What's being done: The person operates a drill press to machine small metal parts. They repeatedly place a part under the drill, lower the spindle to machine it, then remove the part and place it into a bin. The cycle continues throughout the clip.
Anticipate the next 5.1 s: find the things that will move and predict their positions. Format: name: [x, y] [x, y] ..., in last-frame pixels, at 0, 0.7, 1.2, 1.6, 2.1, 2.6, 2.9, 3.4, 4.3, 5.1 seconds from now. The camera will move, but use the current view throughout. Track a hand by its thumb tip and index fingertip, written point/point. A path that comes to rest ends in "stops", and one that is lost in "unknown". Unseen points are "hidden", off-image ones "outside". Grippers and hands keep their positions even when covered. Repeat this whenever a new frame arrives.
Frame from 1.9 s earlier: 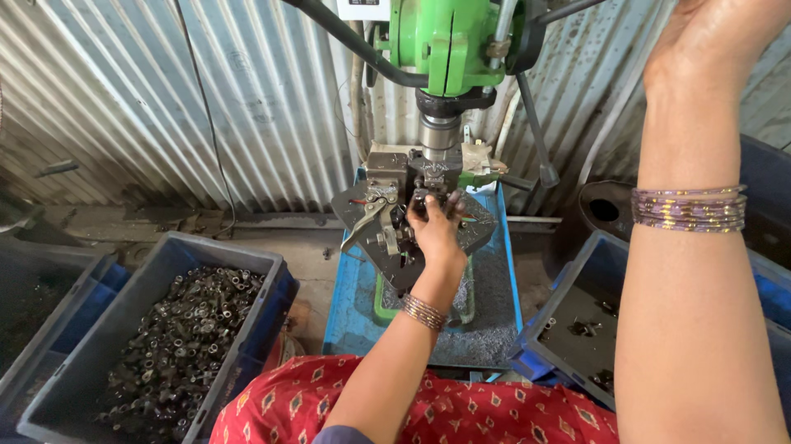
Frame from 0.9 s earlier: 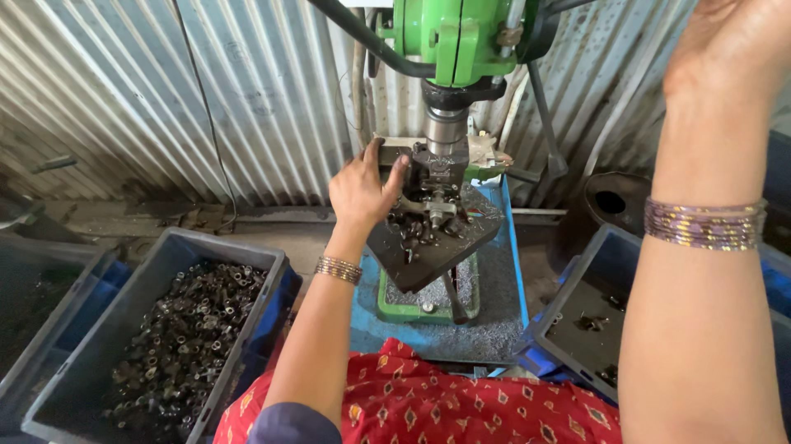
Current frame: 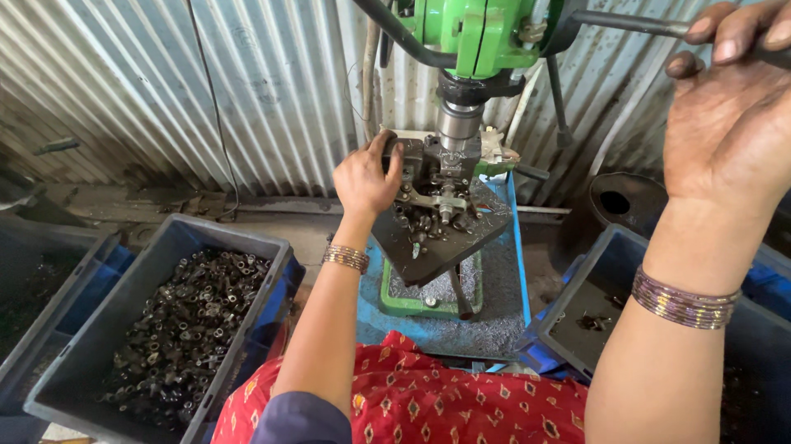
drill press feed handle: [643, 25] [631, 30] [630, 31] [629, 33] [625, 36] [622, 34] [623, 36] [618, 39] [608, 43] [552, 78]
metal toggle clamp lever: [414, 197] [412, 197] [413, 196] [413, 196] [413, 196] [412, 194] [412, 194] [410, 194] [406, 194] [392, 195]
left hand: [399, 145]/[387, 132] [396, 144]/[386, 130] [395, 143]/[385, 129] [395, 144]/[386, 129] [393, 143]/[384, 129] [393, 142]/[382, 128] [392, 142]/[382, 127] [392, 142]/[381, 127] [386, 142]/[377, 127] [372, 145]/[363, 130]
right hand: outside/[729, 85] [785, 57]/[716, 98] [785, 65]/[715, 106] [783, 69]/[711, 108] [784, 72]/[709, 113] [783, 77]/[707, 115] [785, 80]/[709, 117] [782, 83]/[704, 122] [771, 98]/[696, 132] [691, 138]/[634, 164]

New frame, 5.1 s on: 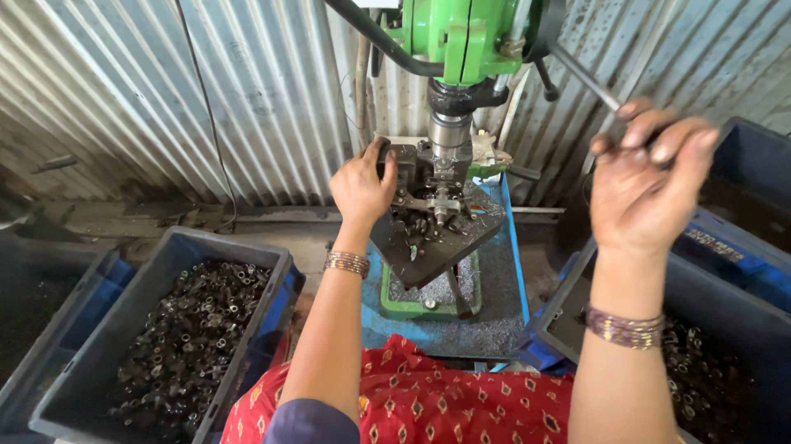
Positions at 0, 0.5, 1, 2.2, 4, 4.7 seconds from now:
drill press feed handle: [588, 79] [609, 23] outside outside [619, 24] [621, 28]
metal toggle clamp lever: [409, 201] [398, 210] [388, 209] [388, 209] [407, 192] [411, 193]
small dark metal part: hidden hidden hidden [430, 196] [445, 189] [445, 189]
left hand: [392, 150]/[382, 136] [391, 188]/[368, 187] [421, 180]/[444, 175] [436, 195]/[437, 189] [392, 135]/[386, 135] [392, 138]/[387, 132]

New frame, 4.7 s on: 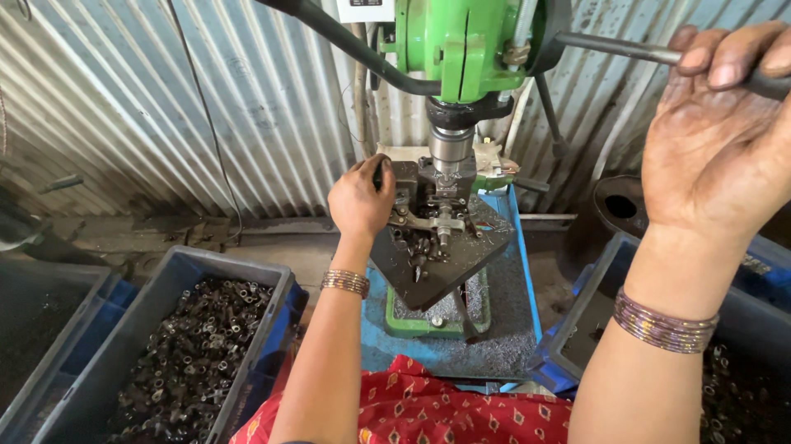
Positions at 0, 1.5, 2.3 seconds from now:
right hand: [768, 83]/[736, 78] outside/[754, 111] outside/[748, 122]

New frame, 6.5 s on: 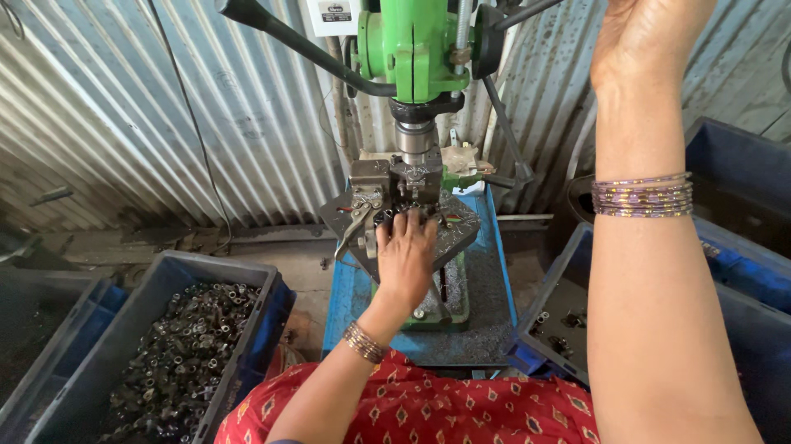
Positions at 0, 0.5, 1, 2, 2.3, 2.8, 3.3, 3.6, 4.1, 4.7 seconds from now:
drill press feed handle: hidden [549, 4] [550, 6] [558, 5] [556, 20] [548, 37] [549, 39] [552, 37] [558, 34] [561, 43]
metal toggle clamp lever: [360, 221] [360, 221] [360, 221] [381, 211] stops
left hand: [423, 244]/[428, 226] [417, 206]/[411, 199] [414, 199]/[410, 196] [365, 165]/[354, 153] [363, 158]/[354, 150] [358, 162]/[355, 156] stops

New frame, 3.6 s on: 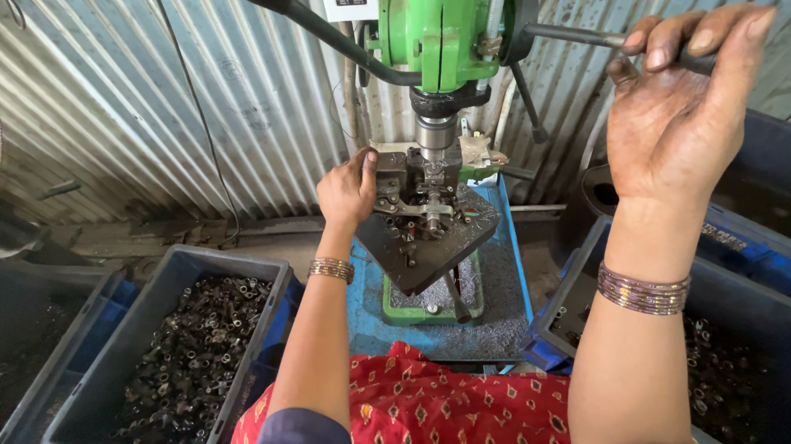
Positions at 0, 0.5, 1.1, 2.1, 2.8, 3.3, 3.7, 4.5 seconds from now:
drill press feed handle: [583, 37] [590, 34] [593, 43] [597, 50] [594, 56] [594, 58] [596, 61] [591, 72]
right hand: [761, 40]/[689, 89] [771, 42]/[696, 91] [772, 57]/[697, 104] [779, 78]/[698, 124] [779, 90]/[698, 134] [781, 97]/[697, 139] [779, 101]/[695, 144] [762, 127]/[683, 164]

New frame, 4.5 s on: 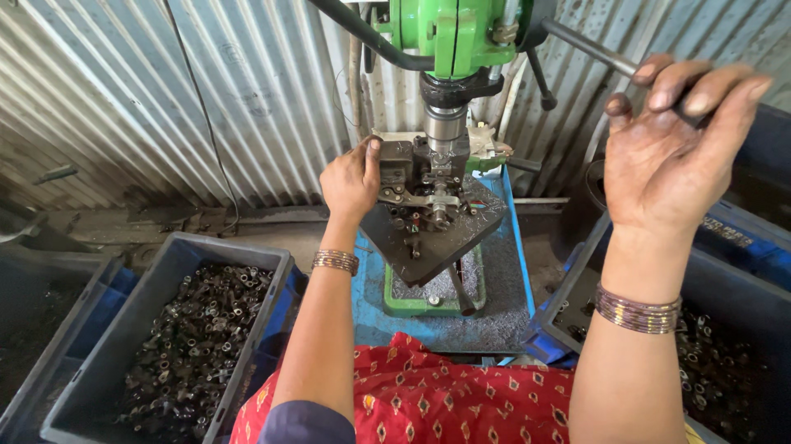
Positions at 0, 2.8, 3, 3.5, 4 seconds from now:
drill press feed handle: [597, 52] outside outside outside [580, 17]
metal toggle clamp lever: [403, 197] [372, 207] [370, 210] [400, 196] [400, 195]
left hand: [374, 143]/[374, 138] [445, 188]/[439, 188] [413, 192]/[402, 178] [388, 144]/[371, 137] [379, 140]/[374, 137]
right hand: [766, 103]/[687, 142] outside outside unknown

